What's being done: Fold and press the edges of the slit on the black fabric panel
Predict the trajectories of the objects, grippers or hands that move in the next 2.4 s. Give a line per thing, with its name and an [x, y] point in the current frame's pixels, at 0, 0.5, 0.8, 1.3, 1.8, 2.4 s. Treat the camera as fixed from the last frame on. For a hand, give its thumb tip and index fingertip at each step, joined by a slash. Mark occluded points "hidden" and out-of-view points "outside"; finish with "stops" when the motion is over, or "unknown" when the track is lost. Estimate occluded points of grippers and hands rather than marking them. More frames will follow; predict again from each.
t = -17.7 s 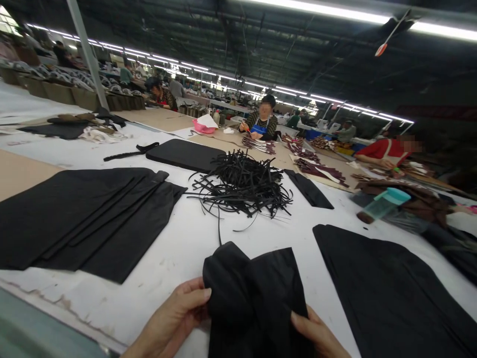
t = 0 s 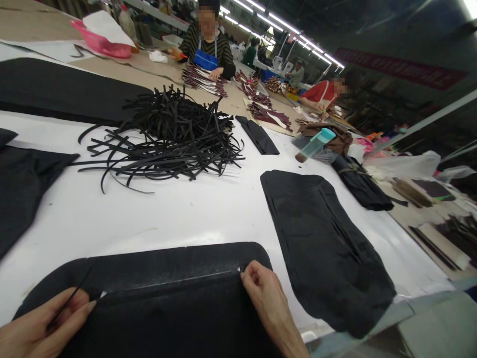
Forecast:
thin black strip: [168, 288] [170, 288] [172, 289] [173, 290] [170, 294] [179, 292]
right hand: [246, 274]/[251, 286] [244, 274]/[252, 285] [245, 275]/[252, 284] [247, 273]/[253, 284] [193, 311]/[183, 292] [234, 303]/[215, 288]

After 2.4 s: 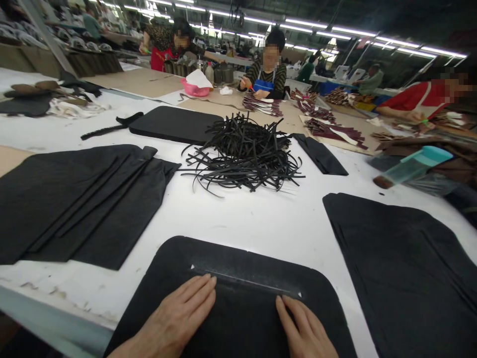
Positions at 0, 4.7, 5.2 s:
thin black strip: hidden [258, 265] [250, 275]
left hand: [186, 315]/[221, 296] [203, 239]/[202, 246] [192, 256]/[188, 264]

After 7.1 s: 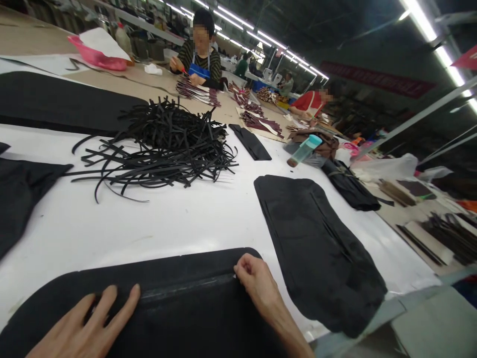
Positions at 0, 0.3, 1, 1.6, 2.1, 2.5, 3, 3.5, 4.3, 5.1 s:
thin black strip: [186, 281] [186, 281] [174, 282] [172, 283] [176, 280] [174, 284] [173, 286] [168, 288] stops
right hand: [239, 267]/[241, 277] [238, 268]/[242, 278] [242, 268]/[237, 269] [219, 292]/[204, 275] [224, 292]/[214, 273] [244, 288]/[227, 272] [245, 279]/[235, 271] [181, 301]/[169, 305] [180, 300]/[165, 308] [181, 297]/[171, 304]

